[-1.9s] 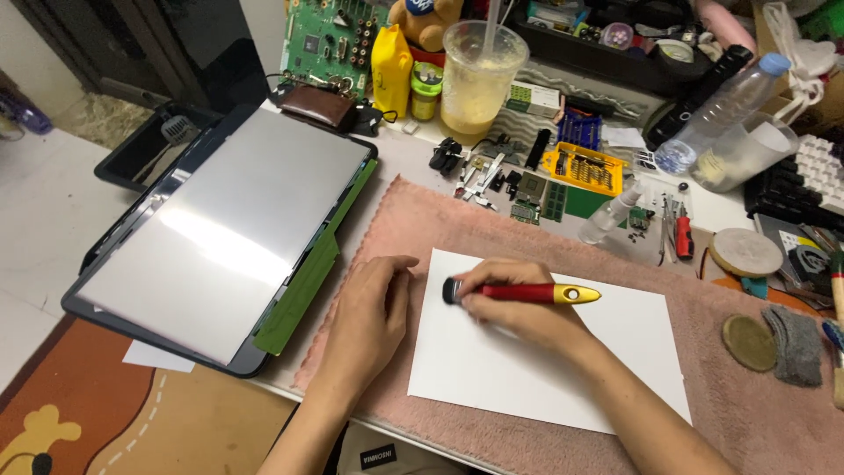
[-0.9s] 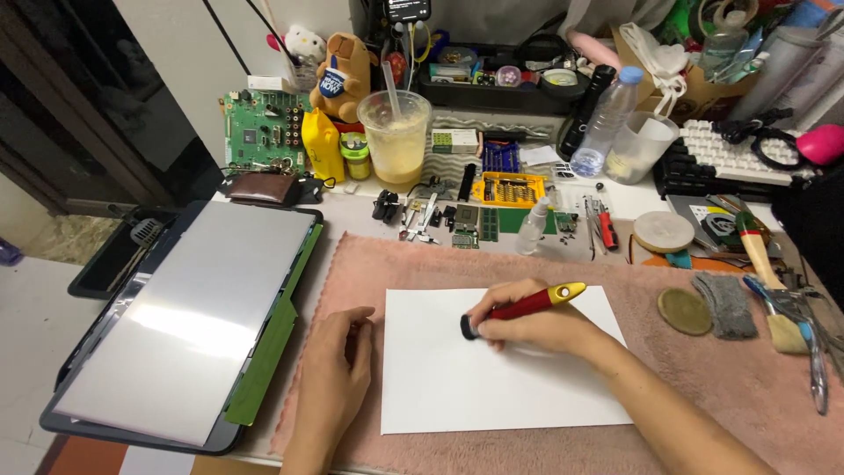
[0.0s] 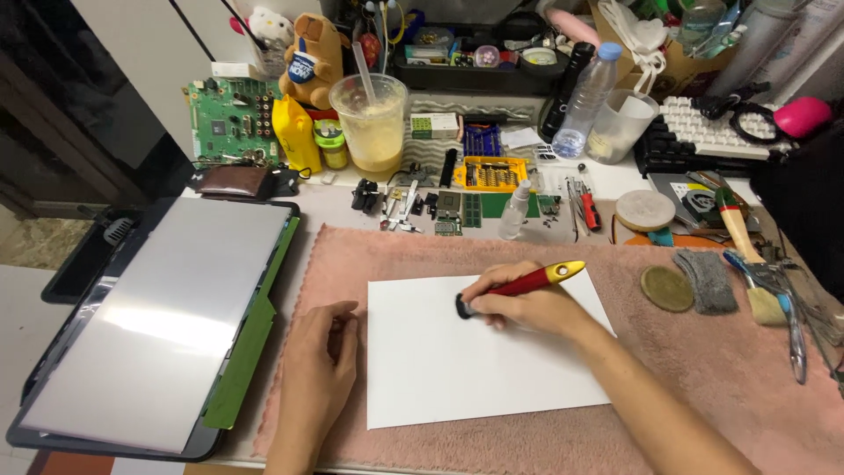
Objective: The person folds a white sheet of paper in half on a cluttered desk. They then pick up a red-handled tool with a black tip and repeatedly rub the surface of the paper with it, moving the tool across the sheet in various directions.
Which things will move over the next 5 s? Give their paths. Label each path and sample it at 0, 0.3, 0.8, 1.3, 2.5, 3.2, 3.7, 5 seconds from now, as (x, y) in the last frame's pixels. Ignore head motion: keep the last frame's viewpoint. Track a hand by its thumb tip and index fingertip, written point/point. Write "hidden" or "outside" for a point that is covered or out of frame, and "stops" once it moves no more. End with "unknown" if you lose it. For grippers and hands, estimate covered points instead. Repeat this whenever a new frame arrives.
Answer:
red and yellow handled brush: (521, 285) (547, 277) (559, 279) (577, 280) (628, 282) (624, 275) (433, 329) (466, 314)
right hand: (475, 309)/(464, 308) (497, 306)/(489, 306) (510, 303)/(501, 303) (530, 309)/(520, 309) (573, 306)/(561, 302) (553, 285)/(552, 268) (389, 343)/(382, 333) (426, 334)/(420, 332)

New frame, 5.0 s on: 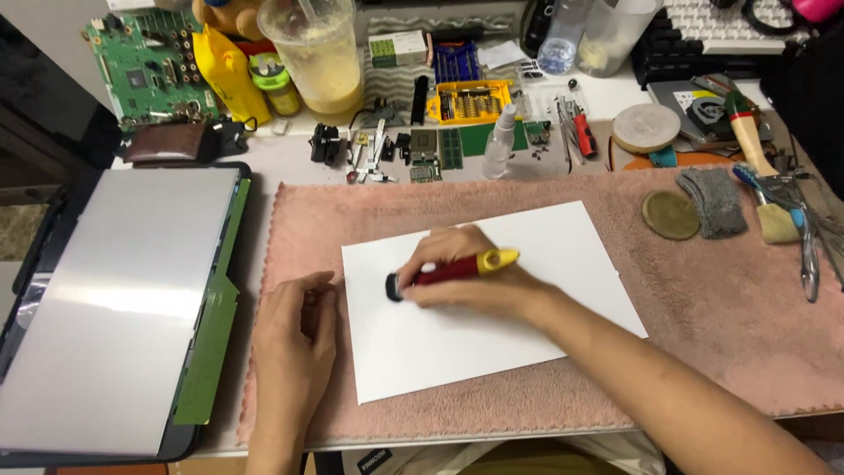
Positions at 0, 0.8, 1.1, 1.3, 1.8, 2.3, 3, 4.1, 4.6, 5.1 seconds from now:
red and yellow handled brush: (452, 270) (510, 249) (536, 249) (528, 263) (584, 249) (622, 245) (664, 245) (550, 290) (446, 337) (468, 310)
left hand: (328, 297)/(331, 277) (332, 300)/(334, 278) (352, 302)/(338, 279) (358, 304)/(333, 276) (345, 294)/(332, 269) (342, 276)/(338, 256) (333, 269)/(324, 244) (351, 274)/(339, 253) (359, 273)/(342, 253) (359, 273)/(344, 254)
right hand: (410, 298)/(403, 296) (465, 281)/(451, 277) (488, 286)/(475, 284) (484, 289)/(471, 289) (536, 287)/(523, 281) (561, 281)/(547, 271) (597, 284)/(582, 273) (489, 312)/(476, 292) (394, 363)/(384, 357) (416, 334)/(407, 328)

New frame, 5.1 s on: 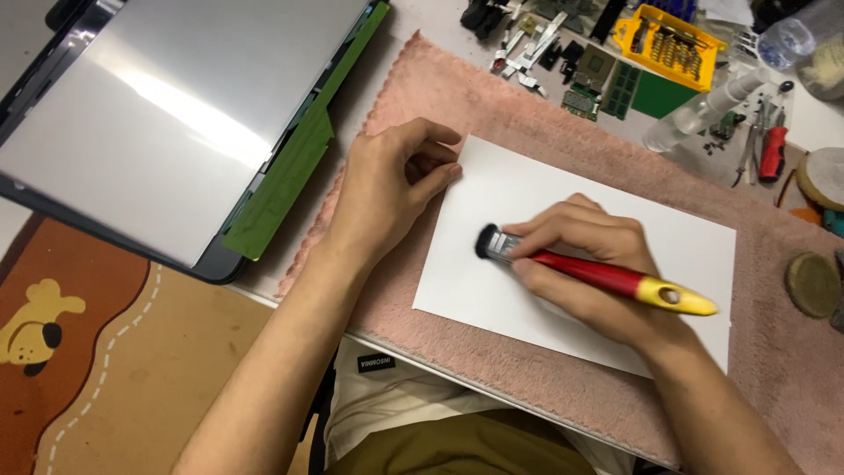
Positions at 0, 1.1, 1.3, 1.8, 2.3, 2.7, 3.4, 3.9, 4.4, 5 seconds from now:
red and yellow handled brush: (593, 273) (682, 306) (652, 315) (733, 328) (781, 324) (817, 344) (839, 382) outside (751, 356) (539, 346)
white sheet of paper: (583, 260) (583, 263) (585, 264) (578, 263) (571, 267) (570, 267) (564, 265) (561, 268) (582, 269) (583, 271)
left hand: (463, 172)/(460, 143) (461, 170)/(460, 143) (464, 171)/(464, 143) (459, 171)/(462, 143) (458, 172)/(460, 145) (454, 172)/(455, 144) (450, 171)/(453, 141) (447, 170)/(447, 152) (462, 172)/(462, 162) (459, 171)/(459, 164)
right hand: (513, 270)/(508, 258) (586, 303)/(583, 296) (576, 307)/(568, 297) (644, 333)/(633, 325) (690, 331)/(665, 316) (721, 348)/(697, 331) (738, 378)/(721, 357) (762, 363)/(749, 353) (652, 335)/(647, 314) (469, 334)/(462, 330)

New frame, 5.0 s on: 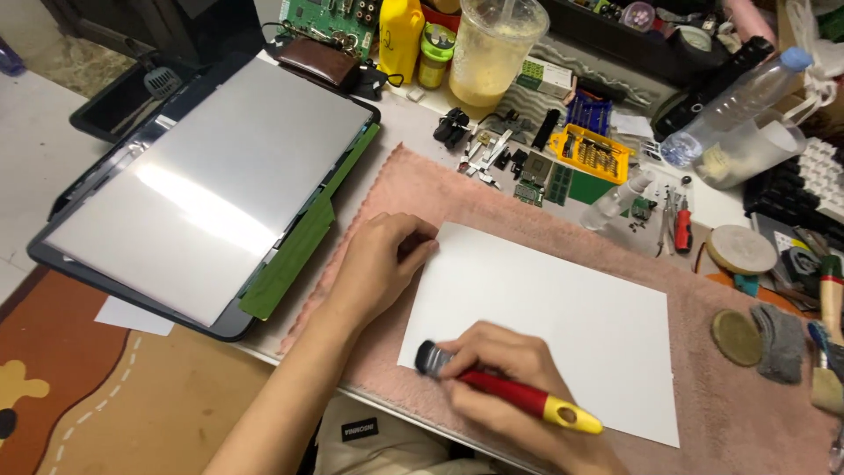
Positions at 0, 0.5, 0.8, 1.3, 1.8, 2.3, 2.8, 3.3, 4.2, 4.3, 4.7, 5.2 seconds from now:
red and yellow handled brush: (506, 391) (532, 372) (553, 394) (599, 377) (623, 388) (652, 413) (705, 439) (768, 446) (827, 408) (803, 405) (746, 381) (496, 353)
white sheet of paper: (545, 330) (546, 331) (547, 328) (550, 324) (555, 325) (562, 326) (564, 329) (565, 327) (566, 333) (561, 326) (573, 328) (572, 331)
left hand: (435, 247)/(435, 242) (437, 247)/(436, 242) (438, 248)/(436, 243) (441, 248)/(439, 240) (438, 248)/(440, 241) (438, 248)/(437, 240) (436, 248)/(435, 240) (432, 248)/(431, 239) (428, 284)/(429, 273) (424, 278)/(426, 270) (445, 278)/(441, 253) (436, 297)/(430, 262)
right hand: (447, 383)/(440, 379) (473, 369)/(471, 367) (491, 393)/(485, 392) (529, 383)/(527, 382) (554, 383)/(553, 384) (583, 402)/(580, 403) (629, 435)/(624, 432) (681, 448)/(677, 446) (729, 388)/(727, 371) (712, 383)/(705, 360) (666, 357)/(657, 340) (449, 360)/(445, 348)

